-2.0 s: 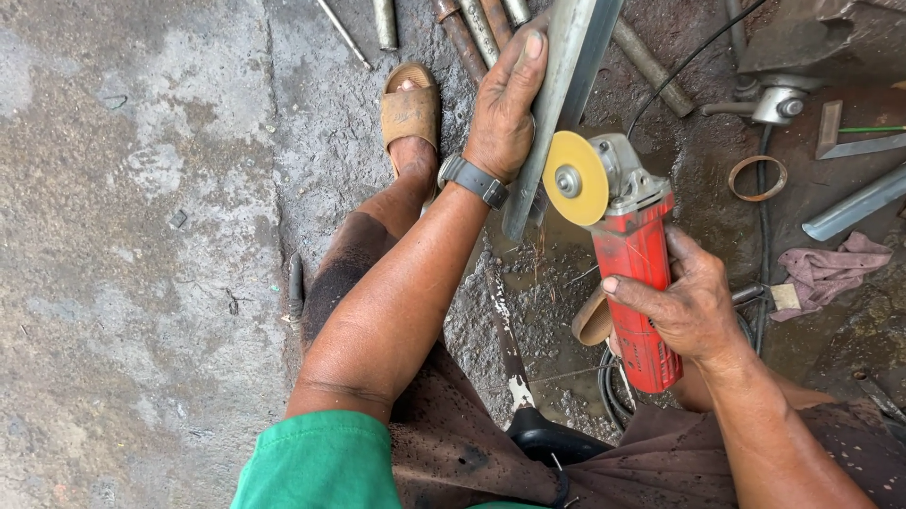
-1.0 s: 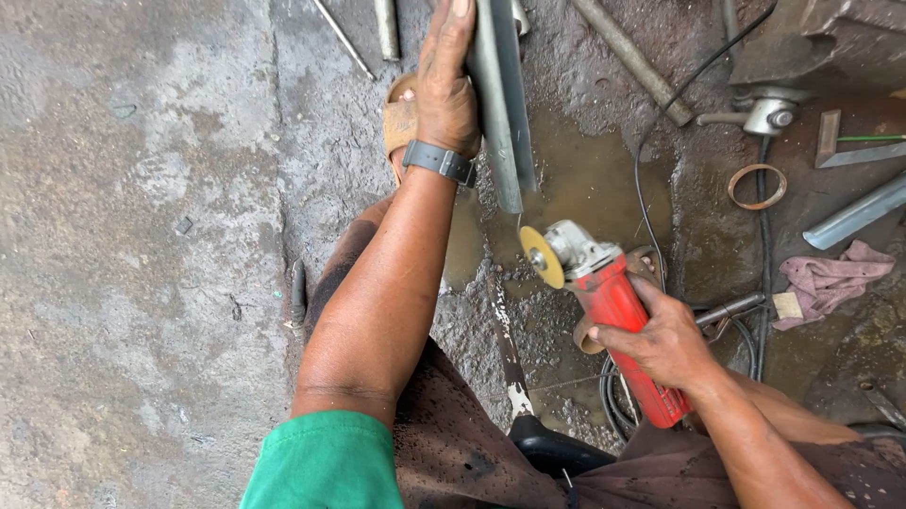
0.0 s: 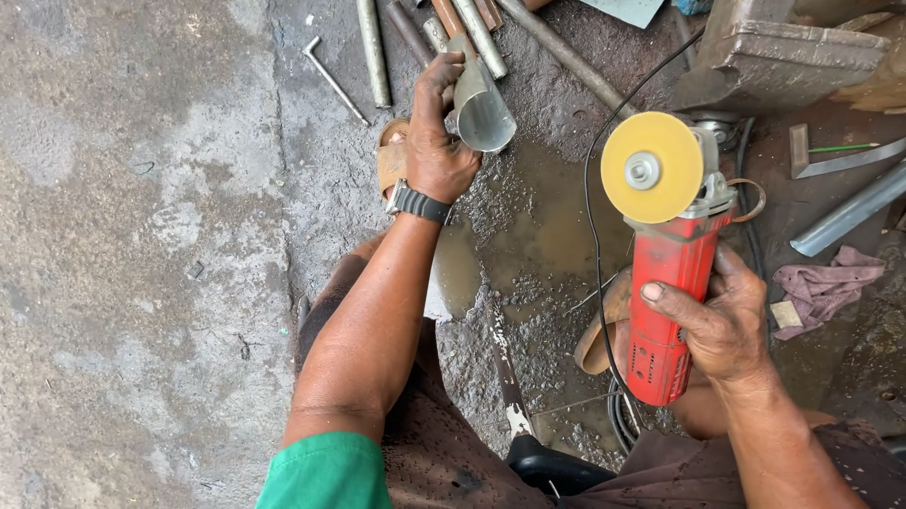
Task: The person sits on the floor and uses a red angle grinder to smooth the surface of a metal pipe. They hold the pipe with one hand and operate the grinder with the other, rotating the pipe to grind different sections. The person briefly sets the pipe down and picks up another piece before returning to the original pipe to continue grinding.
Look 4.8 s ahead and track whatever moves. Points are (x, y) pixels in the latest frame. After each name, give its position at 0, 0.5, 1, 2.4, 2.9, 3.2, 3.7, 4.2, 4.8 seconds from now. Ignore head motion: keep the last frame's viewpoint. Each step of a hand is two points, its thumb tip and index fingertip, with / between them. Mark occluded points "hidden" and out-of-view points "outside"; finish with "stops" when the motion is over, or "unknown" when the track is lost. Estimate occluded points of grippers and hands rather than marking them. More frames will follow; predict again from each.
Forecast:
red angle grinder: (674, 257) (672, 254) (667, 255) (635, 222) (637, 219) (631, 227) (597, 262) (576, 309) (597, 337)
split silver metal pipe: (477, 96) (482, 98) (482, 98) (530, 180) (529, 172) (537, 168) (526, 144) (503, 143) (431, 127)
left hand: (491, 109)/(462, 72) (498, 113)/(468, 71) (484, 111)/(473, 70) (522, 136)/(547, 145) (524, 136)/(542, 160) (524, 132)/(545, 153) (509, 113)/(536, 107) (465, 81)/(501, 75) (342, 67)/(421, 73)
right hand: (652, 290)/(664, 248) (650, 288)/(668, 247) (645, 288)/(664, 243) (611, 250)/(634, 208) (617, 250)/(628, 213) (611, 257)/(622, 224) (582, 284)/(594, 257) (563, 329)/(572, 305) (587, 361)/(588, 311)

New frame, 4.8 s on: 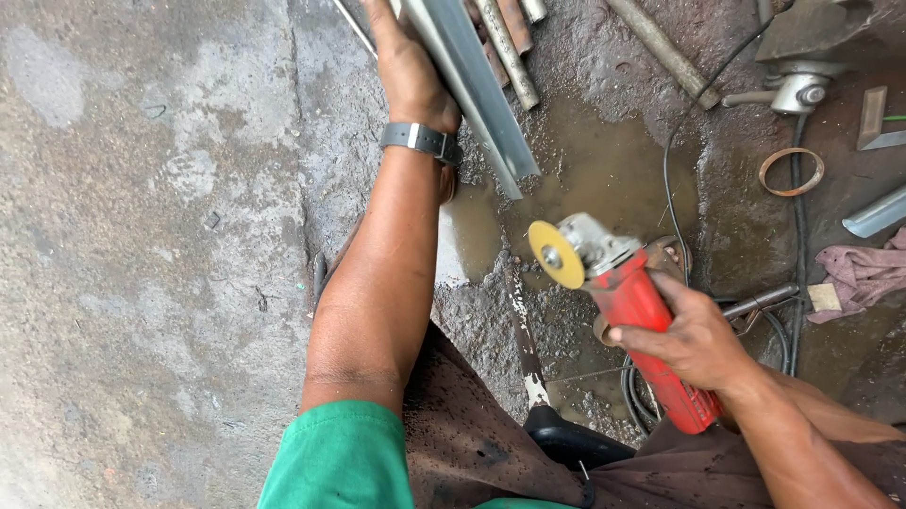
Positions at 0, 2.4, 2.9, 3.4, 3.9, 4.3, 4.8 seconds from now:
red angle grinder: (627, 311) outside outside outside outside (843, 274) (609, 309)
split silver metal pipe: (464, 71) (659, 179) stops
left hand: outside/(456, 4) (594, 201)/(583, 181) outside (858, 414)/outside (874, 430)/(832, 308) (785, 380)/(767, 291) (610, 366)/(594, 297)
right hand: (615, 336)/(619, 283) outside outside outside outside (867, 326)/(848, 272) (833, 232)/(840, 243)

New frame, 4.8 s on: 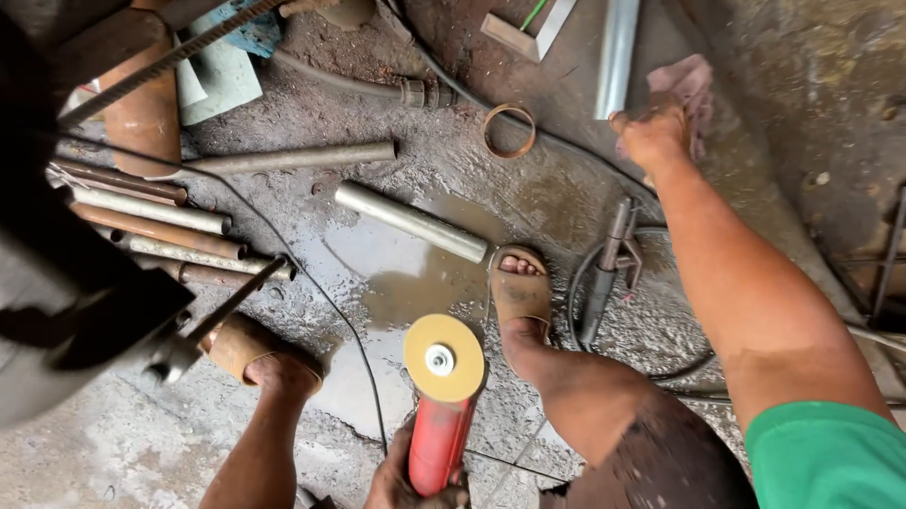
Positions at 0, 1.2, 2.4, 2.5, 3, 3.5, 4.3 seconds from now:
red angle grinder: (442, 421) outside outside outside outside outside outside
split silver metal pipe: (617, 54) outside outside outside outside outside (140, 359)
left hand: (466, 494)/(430, 414) outside/(302, 506) outside outside outside outside (84, 365)/(127, 332)
right hand: (613, 116)/(633, 115) outside outside outside outside outside outside/(223, 483)

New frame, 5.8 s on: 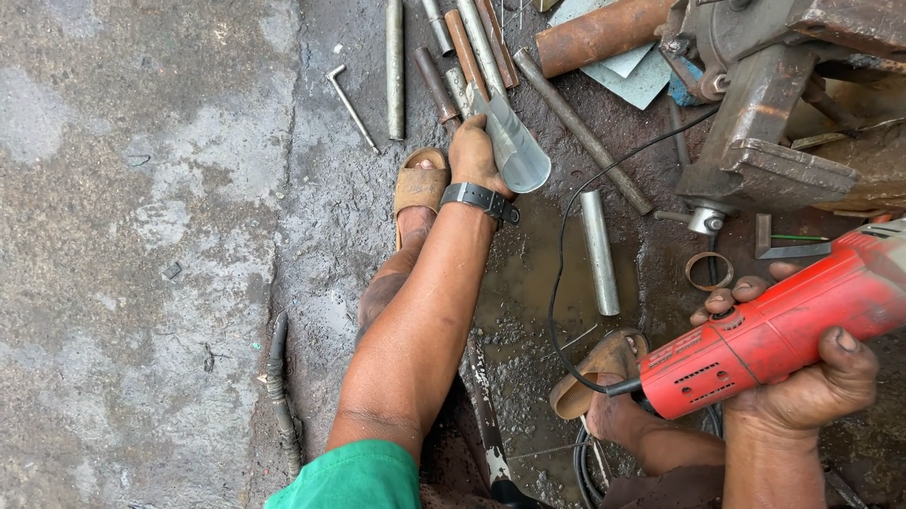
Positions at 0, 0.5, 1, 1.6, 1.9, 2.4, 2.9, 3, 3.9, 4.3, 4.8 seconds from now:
red angle grinder: (807, 311) (808, 307) (794, 310) (777, 303) stops
split silver metal pipe: (510, 139) (491, 126) (478, 121) (462, 111) (462, 111) (463, 111) (463, 111) (462, 110) (479, 93) (492, 127) (493, 129)
left hand: (478, 95)/(500, 107) (469, 98)/(511, 104) (445, 98)/(488, 89) (431, 96)/(470, 84) (431, 97)/(469, 85) (432, 98)/(470, 86) (432, 96)/(468, 88) (432, 97)/(470, 88) (443, 87)/(444, 76) (472, 109)/(482, 110) (473, 112)/(478, 113)
right hand: (833, 340)/(781, 275) (830, 335)/(776, 268) (828, 330)/(767, 270) (813, 324)/(754, 266) (810, 322)/(750, 265) (811, 322)/(751, 267) (809, 319)/(750, 266) (811, 321)/(749, 265) stops

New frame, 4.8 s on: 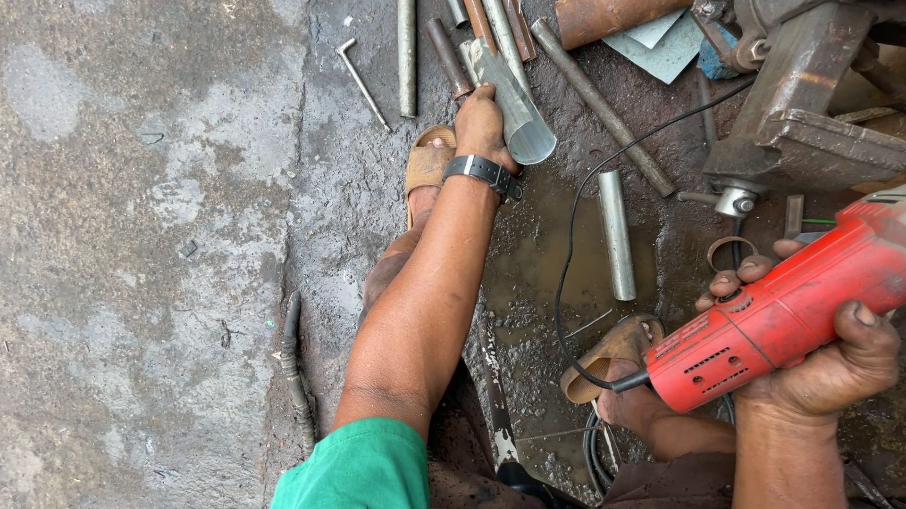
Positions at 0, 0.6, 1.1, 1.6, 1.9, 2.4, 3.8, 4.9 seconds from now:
red angle grinder: (807, 293) (807, 291) (806, 287) (828, 281) (864, 322) outside (674, 345) (655, 312)
split silver metal pipe: (511, 103) (515, 100) (521, 69) (604, 155) (765, 294) outside (556, 128) (593, 141)
left hand: (490, 85)/(496, 86) (491, 75)/(503, 80) (511, 65)/(496, 60) (603, 209)/(580, 130) (717, 460)/(726, 358) (788, 508)/(840, 420) (536, 119)/(526, 83) (574, 126)/(566, 79)
right hand: (849, 318)/(786, 252) (848, 315)/(784, 254) (822, 321)/(766, 255) (799, 315)/(766, 253) (871, 325)/(810, 280) outside/(892, 336) (649, 368)/(668, 337) (630, 336)/(656, 325)

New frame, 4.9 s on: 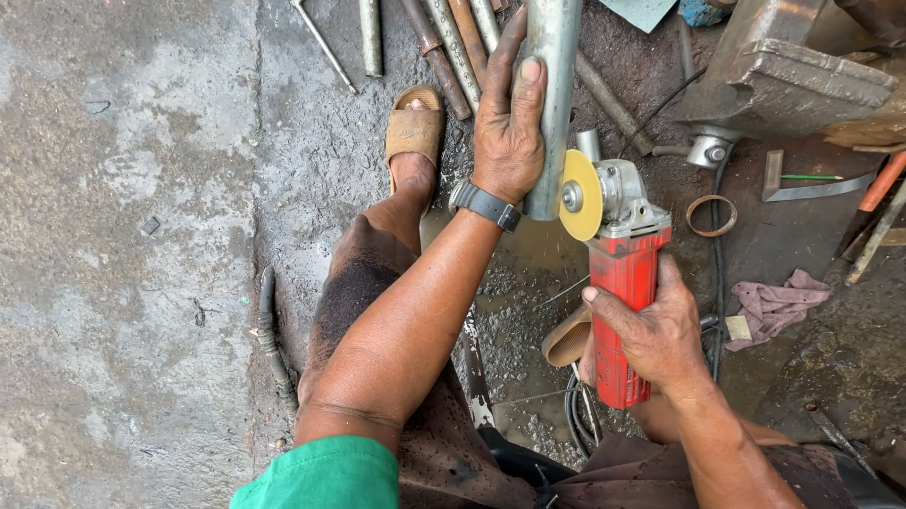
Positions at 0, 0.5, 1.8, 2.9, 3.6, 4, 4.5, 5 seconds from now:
red angle grinder: (621, 269) (617, 273) (626, 217) (622, 287) (615, 276) (619, 265) (616, 269) (607, 286)
split silver metal pipe: (552, 85) (542, 85) (554, 91) (504, 79) (532, 92) (536, 94) (535, 95) (518, 80)
left hand: (530, 67)/(523, 16) (519, 60)/(508, 13) (534, 87)/(528, 41) (467, 35)/(472, 9) (504, 46)/(511, 19) (511, 52)/(520, 29) (508, 53)/(514, 29) (487, 42)/(480, 11)
right hand: (595, 294)/(623, 281) (591, 298)/(619, 285) (595, 243)/(628, 204) (595, 310)/(625, 283) (589, 302)/(623, 288) (591, 289)/(623, 264) (591, 295)/(624, 279) (584, 313)/(609, 293)

